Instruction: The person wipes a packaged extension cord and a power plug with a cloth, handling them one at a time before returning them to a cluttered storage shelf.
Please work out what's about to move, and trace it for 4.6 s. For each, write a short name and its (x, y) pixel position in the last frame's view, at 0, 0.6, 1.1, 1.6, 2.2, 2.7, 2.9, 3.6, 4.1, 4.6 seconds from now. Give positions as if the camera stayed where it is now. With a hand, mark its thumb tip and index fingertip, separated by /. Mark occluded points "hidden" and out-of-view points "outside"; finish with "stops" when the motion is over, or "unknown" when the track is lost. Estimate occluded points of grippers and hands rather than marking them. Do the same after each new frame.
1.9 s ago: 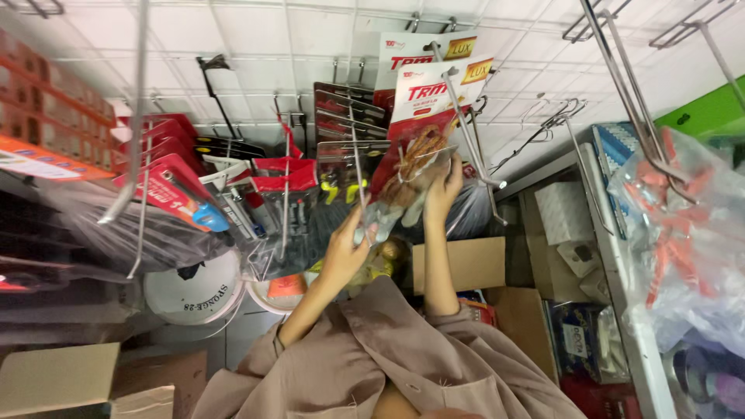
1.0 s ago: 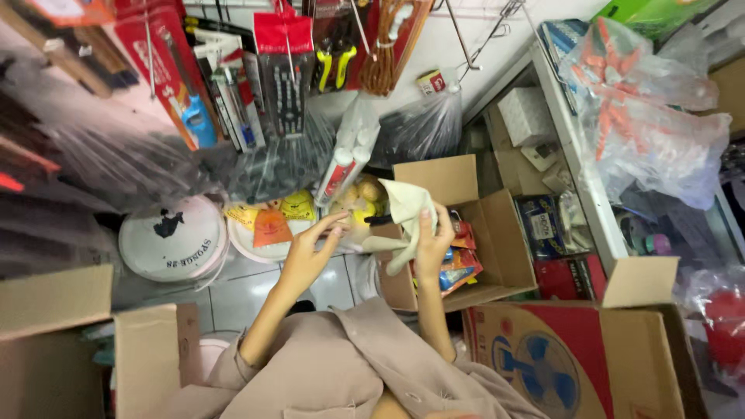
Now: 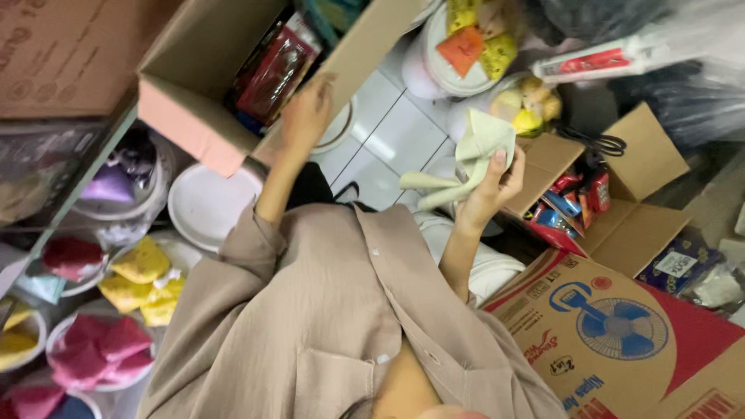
pale green cloth: (471, 157) (416, 90) (418, 77) (427, 73) (448, 125) (462, 200) (470, 203) (441, 162) (456, 129) (462, 134)
red TRM packaged orange cord: (277, 72) (287, 19) (290, 30) (301, 25) (434, 8) (426, 161) (426, 162) (404, 216) (405, 200) (396, 221)
left hand: (328, 88)/(333, 77) (296, 47)/(271, 18) (304, 37)/(277, 5) (308, 16)/outside (411, 90)/(374, 59) (392, 144)/(408, 154) (385, 143)/(389, 166) (402, 199)/(429, 170) (409, 178)/(415, 162) (410, 196)/(422, 185)
right hand: (503, 153)/(503, 142) (444, 80)/(443, 77) (447, 70)/(447, 69) (454, 66)/(455, 64) (481, 119)/(470, 97) (440, 230)/(454, 210) (474, 219)/(482, 204) (455, 178)/(453, 144) (453, 149)/(455, 135) (425, 196)/(442, 166)

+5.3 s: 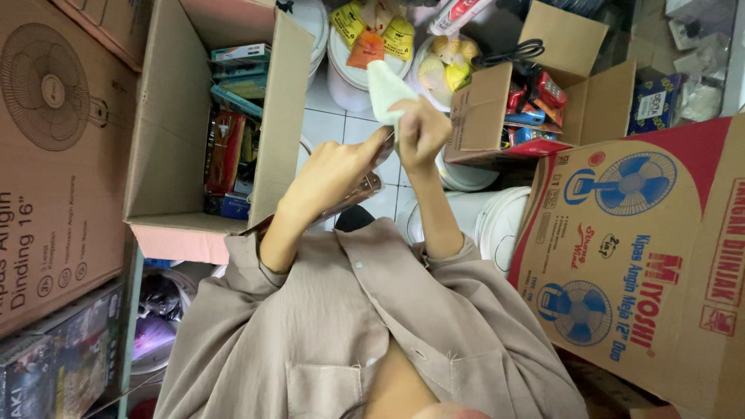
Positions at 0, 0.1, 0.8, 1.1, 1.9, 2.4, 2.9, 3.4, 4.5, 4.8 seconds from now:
pale green cloth: (390, 93) (408, 93) (394, 114) (429, 128) (345, 148) (342, 182) (447, 123) (362, 178) (365, 197) (388, 209)
red TRM packaged orange cord: (363, 180) (362, 180) (361, 162) (321, 123) (324, 111) (248, 96) (251, 100) (212, 109) (342, 95) (329, 107)
left hand: (371, 179)/(385, 134) (366, 181)/(388, 130) (338, 142)/(346, 137) (283, 118)/(305, 110) (303, 124)/(332, 136) (198, 118)/(218, 88) (173, 106)/(198, 78) (120, 129)/(143, 83) (312, 119)/(341, 104) (313, 122)/(341, 111)
right hand: (419, 113)/(407, 108) (447, 99)/(426, 102) (393, 142)/(393, 127) (452, 116)/(451, 95) (340, 188)/(347, 160) (359, 181)/(350, 171) (466, 146)/(473, 125) (370, 159)/(371, 147) (351, 230)/(361, 211) (422, 225)/(405, 194)

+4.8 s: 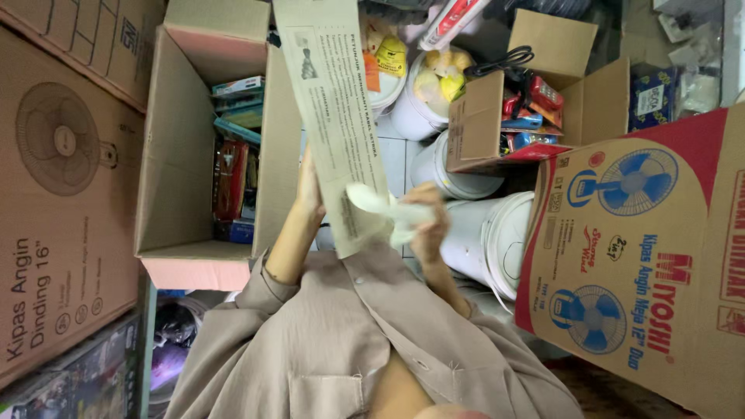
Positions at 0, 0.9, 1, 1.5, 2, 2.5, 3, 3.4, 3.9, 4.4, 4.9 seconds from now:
pale green cloth: (390, 212) (314, 192) (321, 211) (340, 156) (454, 172) (431, 118) (491, 123) (419, 105) (410, 211) hidden hidden
red TRM packaged orange cord: (332, 116) (337, 119) (322, 106) (327, 100) (308, 118) (373, 132) (409, 163) (406, 175) (436, 139) (495, 148) (631, 63)
left hand: (317, 130)/(343, 120) (325, 120)/(344, 108) (310, 116)/(331, 104) (320, 134)/(327, 117) (300, 138)/(326, 125) (352, 153)/(367, 142) (397, 188)/(401, 135) (391, 203)/(404, 150) (414, 184)/(407, 128) (462, 174)/(461, 121) (586, 93)/(583, 54)
right hand: (423, 227)/(407, 198) (347, 205)/(330, 193) (353, 219)/(342, 207) (355, 212)/(344, 186) (469, 202)/(467, 165) (447, 127)/(448, 112) (441, 165)/(471, 128) (464, 81)/(445, 75) (466, 182)/(455, 158) (526, 163)/(503, 168) (655, 78)/(639, 79)

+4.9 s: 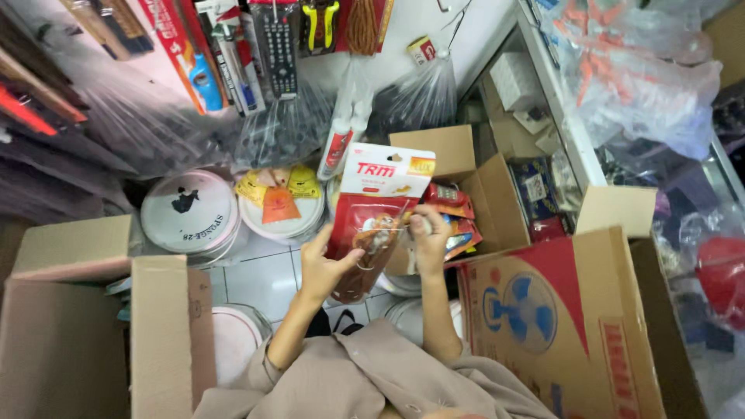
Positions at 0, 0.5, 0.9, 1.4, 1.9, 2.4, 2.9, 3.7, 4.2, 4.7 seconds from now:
pale green cloth: hidden hidden hidden hidden hidden hidden (405, 21) (405, 136) (353, 262) (242, 334)
red TRM packaged orange cord: (378, 219) (433, 55) outside outside outside outside outside outside hidden hidden
left hand: (362, 248)/(346, 220) (419, 100)/(403, 77) (417, 22)/(400, 6) (407, 1)/outside outside outside outside (351, 101)/(347, 85) (333, 228)/(336, 220) (204, 322)/(209, 311)
right hand: (415, 215)/(412, 214) (458, 79)/(444, 78) outside outside outside outside outside (429, 97)/(418, 104) (358, 228)/(353, 235) (235, 302)/(236, 313)

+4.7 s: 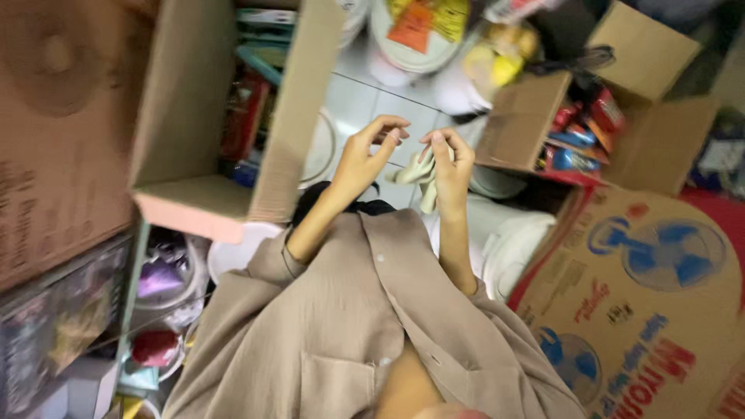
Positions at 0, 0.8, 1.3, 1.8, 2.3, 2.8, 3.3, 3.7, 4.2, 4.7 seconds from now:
pale green cloth: (421, 172) (312, 122) (309, 100) (310, 87) (311, 92) (324, 108) (407, 84) (480, 28) outside outside
red TRM packaged orange cord: (243, 116) (204, 62) (204, 40) (214, 32) (214, 37) (212, 34) outside outside outside outside
left hand: (398, 136)/(406, 125) (237, 66)/(215, 54) (199, 35)/(215, 44) (206, 21)/(221, 44) (195, 18)/(211, 22) (229, 33)/(215, 38) (204, 46)/(182, 4) (239, 86)/(217, 32) (347, 106)/(325, 46) (367, 92)/(353, 45)
right hand: (436, 134)/(425, 144) (326, 80)/(325, 96) (328, 68)/(326, 83) (326, 60)/(325, 75) (325, 64)/(323, 79) (359, 70)/(347, 79) (449, 60)/(439, 33) (527, 20)/outside outside (399, 24)/outside

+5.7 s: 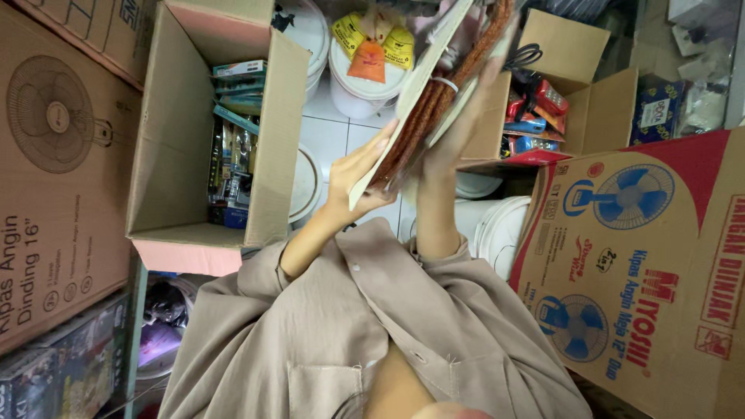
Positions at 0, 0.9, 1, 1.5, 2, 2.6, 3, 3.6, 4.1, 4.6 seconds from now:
pale green cloth: (460, 105) (409, 125) (397, 119) (509, 137) (339, 86) (423, 156) (390, 188) (390, 185) (409, 154) (414, 135)
red TRM packaged orange cord: (433, 87) (370, 62) (345, 62) (317, 62) (312, 42) (261, 71) (338, 83) (339, 80) (337, 80) (351, 96)
left hand: (398, 188)/(384, 140) (329, 107)/(340, 130) (311, 103)/(332, 121) (297, 94)/(316, 96) (318, 125)/(329, 131) (250, 112)/(274, 98) (313, 122)/(336, 141) (362, 118)/(310, 72) (365, 108)/(320, 75) (385, 127)/(344, 89)
right hand: (495, 74)/(500, 39) (402, 135)/(429, 96) (394, 149)/(413, 118) (573, 151)/(605, 120) (342, 134)/(329, 100) (445, 151)/(446, 123) (422, 152)/(411, 134) (401, 182)/(408, 168) (457, 135)/(426, 108) (452, 129)/(431, 123)

